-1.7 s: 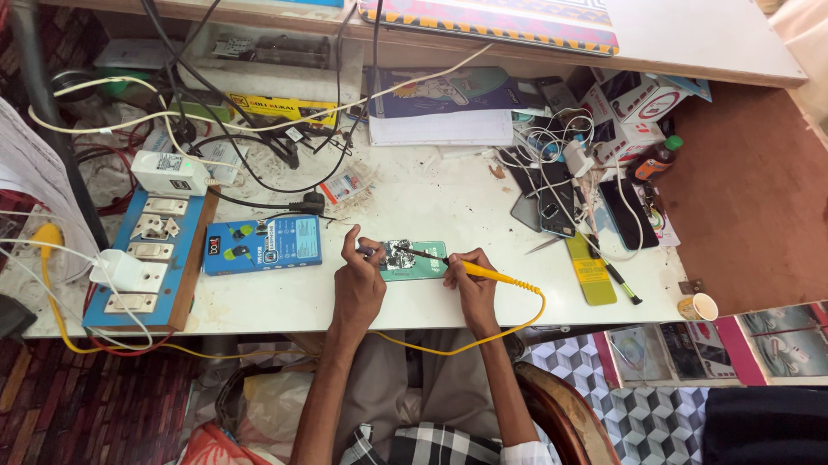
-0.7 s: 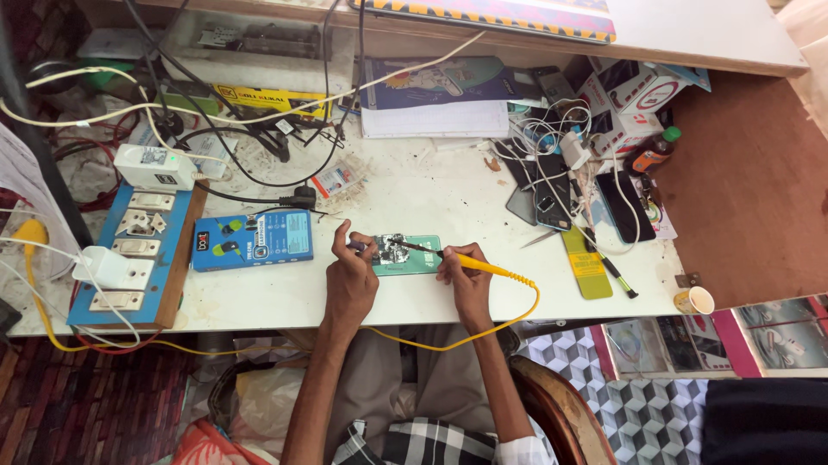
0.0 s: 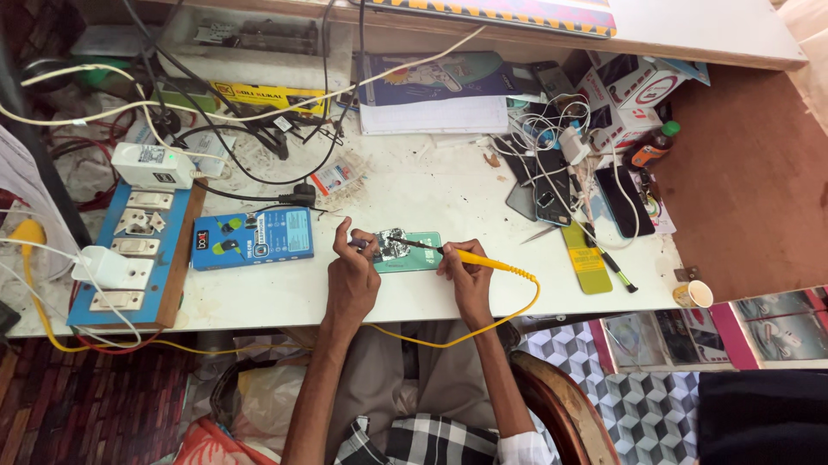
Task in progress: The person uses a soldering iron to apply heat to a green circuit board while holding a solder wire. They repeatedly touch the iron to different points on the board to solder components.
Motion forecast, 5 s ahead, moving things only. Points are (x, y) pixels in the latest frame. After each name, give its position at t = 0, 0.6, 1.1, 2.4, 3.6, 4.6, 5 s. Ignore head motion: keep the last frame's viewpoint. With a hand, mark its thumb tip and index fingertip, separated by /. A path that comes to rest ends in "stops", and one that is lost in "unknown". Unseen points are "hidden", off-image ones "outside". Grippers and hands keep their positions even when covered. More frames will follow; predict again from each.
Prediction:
yellow soldering iron: (466, 257) (467, 259) (472, 261) (475, 269) stops
small dark pen-shaped tool: (358, 243) (357, 243) (360, 247) (359, 247) (345, 240) (340, 242) (348, 242)
left hand: (365, 255)/(347, 221) (364, 253)/(344, 219) (365, 253)/(349, 224) (362, 257)/(345, 220) (360, 241)/(335, 216) (357, 235)/(336, 214) (363, 239)/(342, 216)
right hand: (448, 248)/(448, 251) (451, 245)/(451, 257) (457, 247)/(458, 262) stops

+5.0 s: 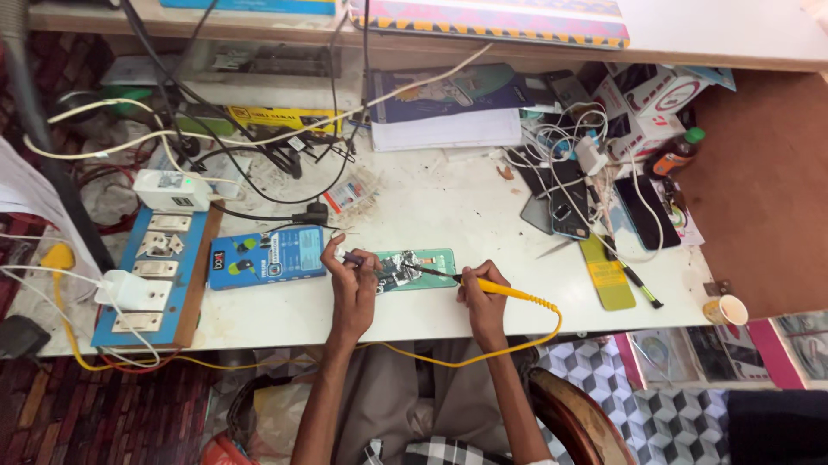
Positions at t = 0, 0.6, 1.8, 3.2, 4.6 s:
small dark pen-shaped tool: (354, 260) (338, 261) (359, 261) (372, 233) (360, 252)
left hand: (370, 256)/(348, 234) (354, 257)/(332, 241) (375, 262)/(356, 241) (384, 232)/(369, 207) (373, 252)/(353, 226)

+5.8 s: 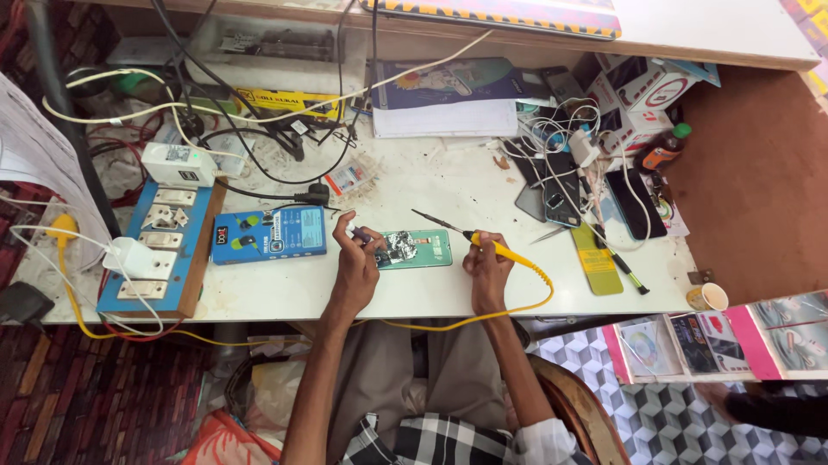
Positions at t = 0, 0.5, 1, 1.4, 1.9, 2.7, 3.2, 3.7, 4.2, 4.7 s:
yellow soldering iron: (489, 244) (484, 249) (484, 252) (498, 247) (496, 258) (497, 258) (496, 259) (498, 256) (495, 247) (494, 247)
small dark pen-shaped tool: (364, 238) (357, 233) (359, 225) (354, 226) (356, 225) (355, 224) (355, 224) (354, 228) (337, 241) hidden
left hand: (373, 239)/(356, 212) (369, 233)/(351, 210) (371, 229)/(351, 203) (363, 230)/(343, 199) (362, 234)/(344, 201) (363, 234)/(345, 200) (360, 237)/(344, 198) (363, 236)/(344, 203) (348, 243)/(334, 216) (378, 264)/(360, 234)
right hand: (485, 231)/(478, 238) (471, 234)/(464, 245) (470, 239)/(466, 250) (491, 240)/(487, 236) (485, 243)/(484, 255) (482, 242)/(486, 258) (481, 245)/(487, 259) (485, 240)/(484, 255) (490, 241)/(482, 236) (485, 241)/(479, 237)

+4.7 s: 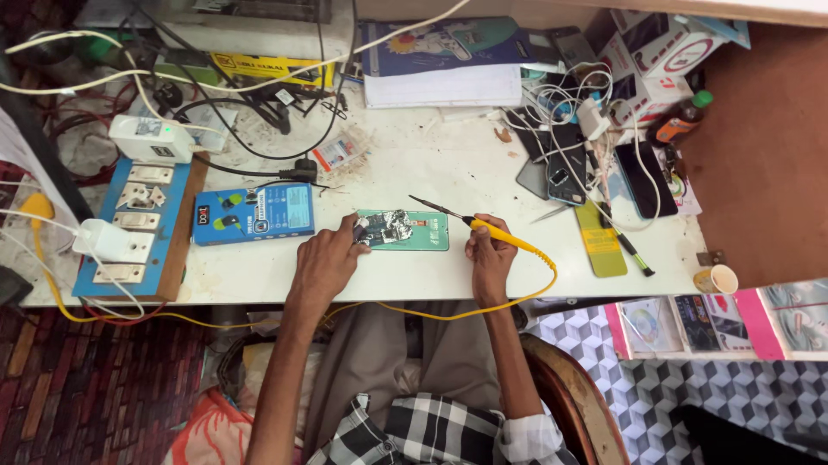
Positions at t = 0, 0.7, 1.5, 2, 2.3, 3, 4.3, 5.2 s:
small dark pen-shaped tool: hidden hidden (324, 203) (329, 211) (330, 215) (339, 216) stops
left hand: (370, 247)/(352, 216) (373, 236)/(365, 205) (336, 196)/(328, 171) (338, 209)/(322, 184) (337, 212)/(323, 186) (352, 217)/(324, 185) (354, 222)/(326, 192) (352, 223)/(328, 194)
right hand: (483, 224)/(476, 219) (484, 223)/(477, 218) (483, 224)/(475, 222) (471, 221)/(469, 235) (471, 220)/(473, 237) (484, 223)/(480, 239) (479, 219)/(473, 232) (473, 221)/(468, 230)

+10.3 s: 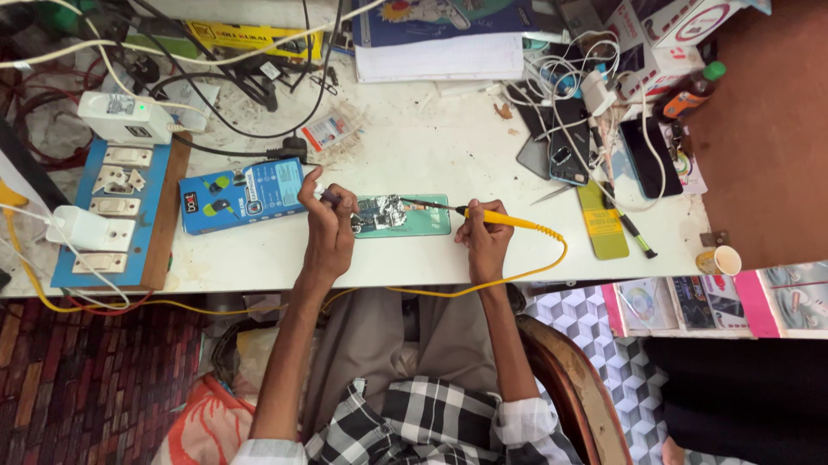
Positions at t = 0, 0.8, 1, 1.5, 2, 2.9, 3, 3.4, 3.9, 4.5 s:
small dark pen-shaped tool: (331, 198) (344, 193) (346, 195) (346, 207) stops
left hand: (346, 196)/(326, 169) (354, 197)/(338, 166) (351, 208)/(338, 170) (353, 211)/(340, 181) stops

